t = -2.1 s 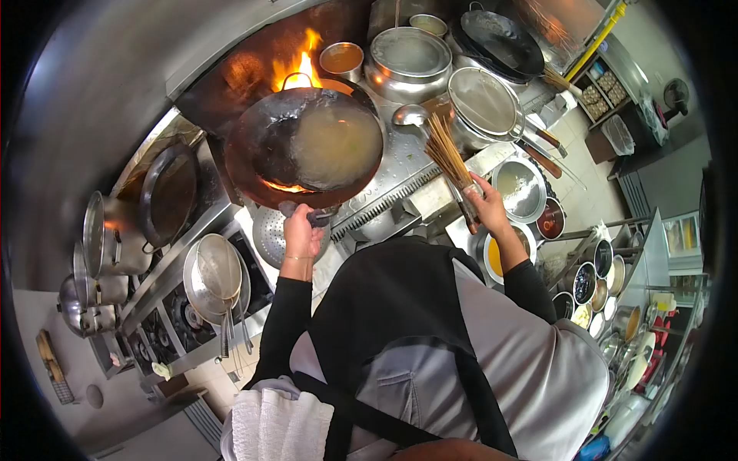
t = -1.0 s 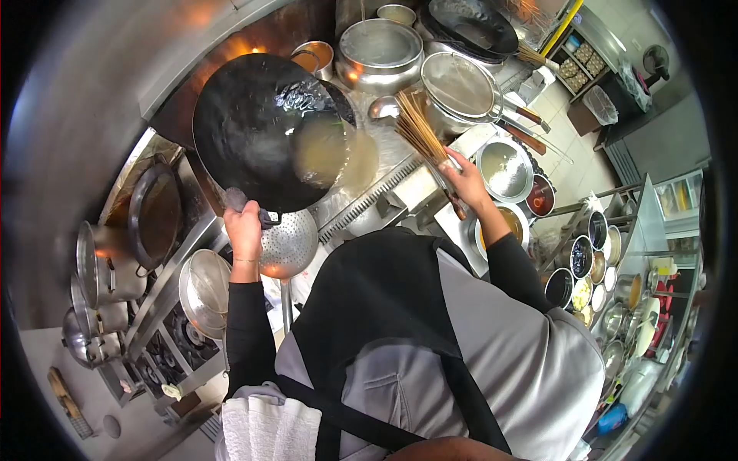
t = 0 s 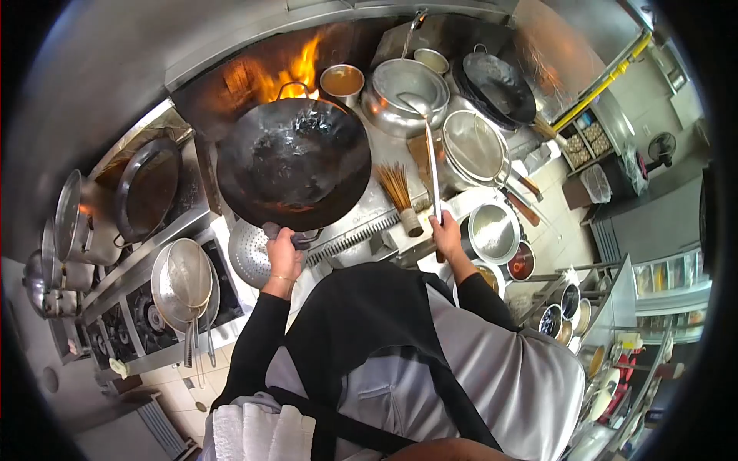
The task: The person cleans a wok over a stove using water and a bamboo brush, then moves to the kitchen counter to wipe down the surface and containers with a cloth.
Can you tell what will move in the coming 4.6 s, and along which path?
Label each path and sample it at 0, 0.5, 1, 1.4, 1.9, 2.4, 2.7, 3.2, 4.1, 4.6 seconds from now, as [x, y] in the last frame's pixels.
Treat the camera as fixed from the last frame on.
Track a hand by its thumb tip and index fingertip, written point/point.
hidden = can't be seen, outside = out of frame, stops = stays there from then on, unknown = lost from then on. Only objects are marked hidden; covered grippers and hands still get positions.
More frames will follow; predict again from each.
large black wok: [294, 164] [299, 149] stops
long steel ladle with wooden grip: [432, 161] [416, 113] [354, 69] [422, 109] [359, 71] [415, 111] [416, 112] [350, 131] [420, 113] [369, 127]
perforated steel skimmer: [254, 254] [254, 254] [254, 254] [254, 254] [254, 254] [257, 253] [206, 224] [307, 148] [255, 140] [308, 146]
small dark cloth: [288, 236] [315, 216] [269, 266] [246, 295] [223, 330] [270, 333] [246, 332] [297, 212] [268, 239] [295, 205]
left hand: [291, 230]/[291, 236] [304, 196]/[314, 209] [257, 253]/[275, 261] [231, 284]/[247, 289] [214, 319]/[221, 319] [274, 333]/[273, 325] [248, 328]/[247, 322] [303, 204]/[306, 210] [275, 236]/[268, 231] [300, 198]/[304, 206]
right hand: [430, 218]/[436, 216] [412, 122]/[417, 124] [362, 84]/[361, 82] [418, 126]/[420, 125] [358, 63]/[360, 65] [405, 129]/[413, 123] [418, 117]/[423, 121] [371, 156]/[366, 150] [417, 128]/[421, 127] [397, 149]/[392, 140]

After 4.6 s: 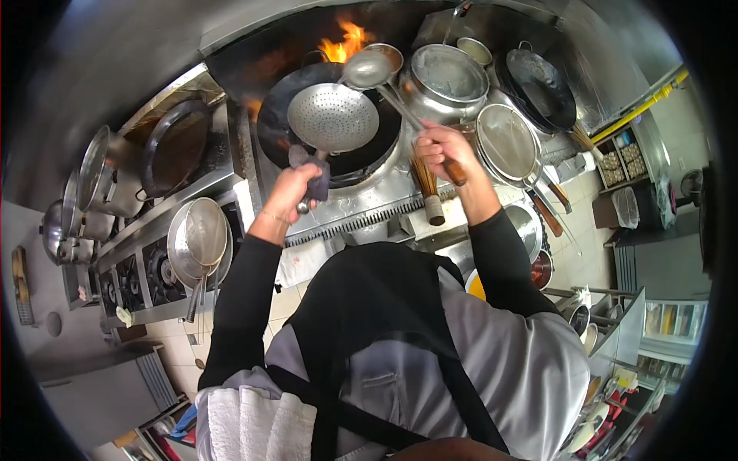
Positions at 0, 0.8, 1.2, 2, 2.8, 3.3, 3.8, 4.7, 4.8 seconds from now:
bamboo wok brush: [429, 191] [426, 177] [371, 204] hidden [268, 208] [331, 214] [379, 199] [425, 175] [436, 150]
long steel ladle with wooden grip: [398, 106] [423, 186] stops
perforated steel skimmer: [333, 119] [287, 110] [251, 148] [210, 183] [198, 187] [201, 200] [262, 208] [276, 213] [277, 215]
small dark cloth: [312, 175] [281, 217] [258, 266] [240, 295] [232, 288] [241, 297] [278, 296] [285, 291] [285, 287]
left hand: [318, 169]/[322, 177] [288, 225]/[275, 208] [265, 270]/[252, 255] [248, 296]/[231, 285] [240, 284]/[228, 277] [248, 295]/[238, 290] [285, 294]/[283, 290] [289, 290]/[284, 284] [291, 286]/[281, 275]
right hand: [423, 132]/[419, 122] [429, 204]/[444, 179] [404, 222]/[387, 196] [311, 215]/[315, 209] [281, 212]/[281, 207] [348, 211]/[350, 211] [390, 195]/[390, 198] [436, 172]/[439, 173] [461, 155]/[453, 141]

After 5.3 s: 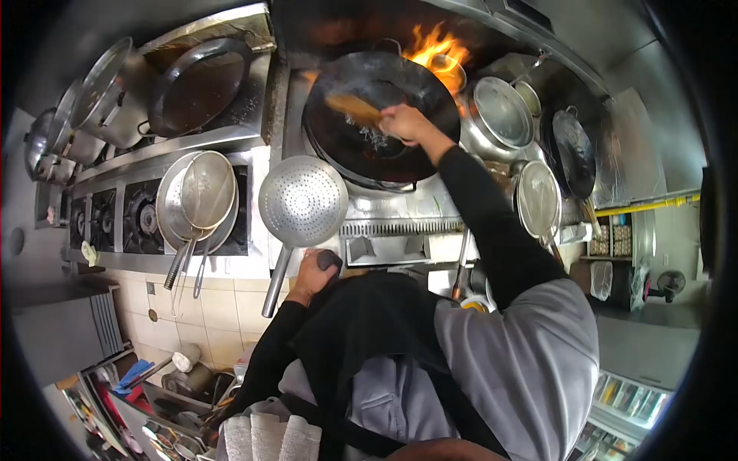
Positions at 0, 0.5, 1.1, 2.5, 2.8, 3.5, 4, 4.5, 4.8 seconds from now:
bamboo wok brush: [360, 112] [364, 95] [388, 127] [403, 109] [404, 82] [425, 96] [389, 99] [363, 115] [366, 141]
small dark cloth: [329, 262] [277, 287] [266, 289] [265, 299] [266, 301] [267, 301] [266, 296] [287, 259] [341, 211]
left hand: [334, 268]/[331, 255] [271, 284]/[281, 269] [262, 284]/[274, 278] [261, 293]/[271, 289] [263, 293]/[272, 289] [265, 294]/[274, 289] [266, 287]/[275, 283] [294, 247]/[296, 248] [341, 193]/[350, 208]
right hand: [382, 125]/[382, 117] [373, 110]/[375, 103] [416, 134]/[418, 131] [423, 125]/[425, 125] [411, 109]/[416, 95] [441, 113]/[437, 111] [396, 118]/[401, 112] [381, 132]/[380, 121] [390, 158]/[386, 148]

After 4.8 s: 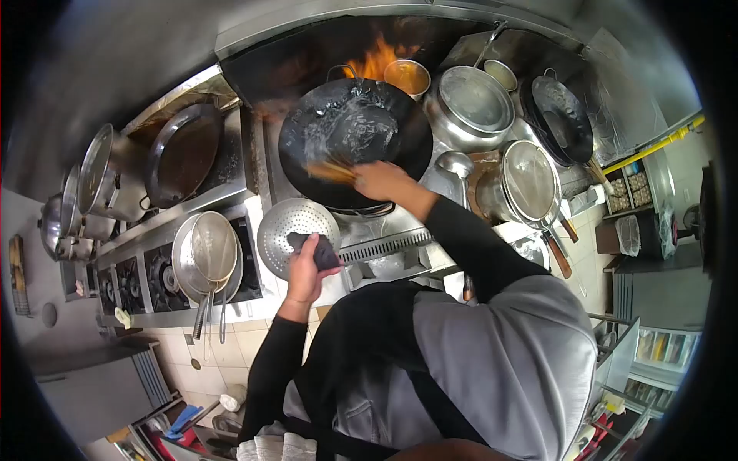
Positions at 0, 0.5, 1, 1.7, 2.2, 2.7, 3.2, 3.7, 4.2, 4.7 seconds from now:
large black wok: [355, 144] [355, 143] [345, 154] [374, 148] [347, 148] [353, 141] [356, 141] [356, 141] [356, 141] [362, 146]
bamboo wok brush: [336, 173] [316, 129] [450, 123] [362, 168] [444, 197] [453, 208] stops
long steel ladle with wooden grip: [465, 202] [465, 202] [465, 202] [465, 202] [465, 202] [465, 202] [495, 220] [517, 162] [495, 161] [463, 210]
small dark cloth: [317, 249] [371, 215] [325, 230] [338, 244] [323, 224] [364, 219] [332, 265] [324, 267] [333, 271] [377, 223]
left hand: [313, 233]/[326, 244] [371, 196]/[383, 209] [332, 223]/[335, 229] [344, 249]/[327, 233] [329, 215]/[333, 222] [362, 202]/[368, 203] [328, 246]/[339, 259] [319, 249]/[332, 260] [339, 262]/[342, 263] [379, 232]/[381, 212]
right hand: [359, 185]/[357, 175] [330, 151]/[334, 133] [471, 158]/[472, 136] [375, 209]/[380, 178] [452, 239]/[464, 214] [428, 289]/[429, 285] [461, 272]/[468, 268] [488, 212]/[509, 191] [482, 220]/[498, 192] [457, 256]/[464, 239]

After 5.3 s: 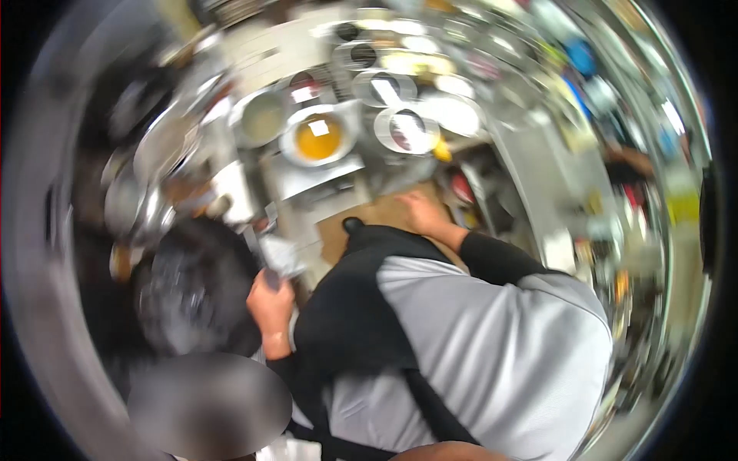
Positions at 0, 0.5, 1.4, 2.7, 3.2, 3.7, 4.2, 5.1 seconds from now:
small dark cloth: [271, 279] [276, 273] [466, 144] hidden hidden hidden hidden hidden
folded white cloth: [559, 251] [559, 251] [531, 152] [560, 249] stops
left hand: [281, 277]/[267, 269] [286, 273]/[274, 269] [473, 149]/[469, 152] [482, 197]/[485, 188] [332, 267]/[330, 267] [362, 224]/[356, 230] [347, 232]/[344, 231] [359, 230]/[348, 244]
right hand: [408, 217]/[399, 198] [527, 227]/[537, 217] [518, 145]/[532, 135] [559, 240]/[574, 240] [482, 237]/[476, 227] [472, 235]/[473, 226] [484, 266]/[487, 256] [465, 252]/[467, 241]

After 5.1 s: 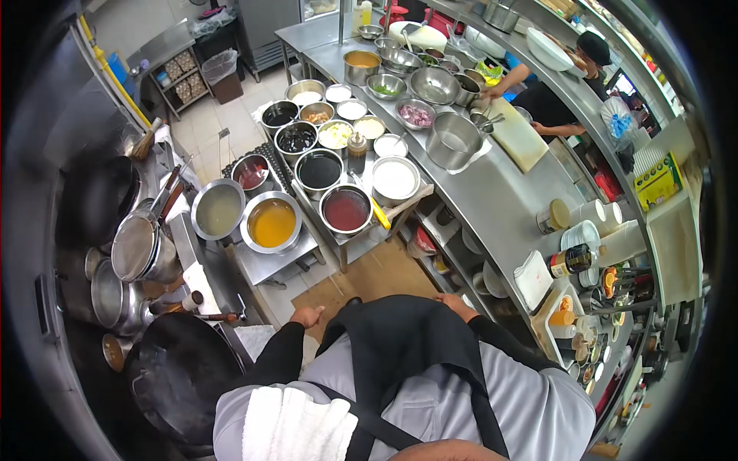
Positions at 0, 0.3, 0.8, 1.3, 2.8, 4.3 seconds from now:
left hand: [323, 309]/[317, 323] [323, 329]/[318, 327] [377, 329]/[379, 323] [417, 338]/[418, 334] [321, 311]/[321, 316] [419, 238]/[418, 236]
right hand: [431, 309]/[433, 297] [451, 319]/[452, 311] [467, 367]/[468, 365] [467, 382]/[469, 382] [428, 213]/[436, 211] [498, 193]/[503, 173]

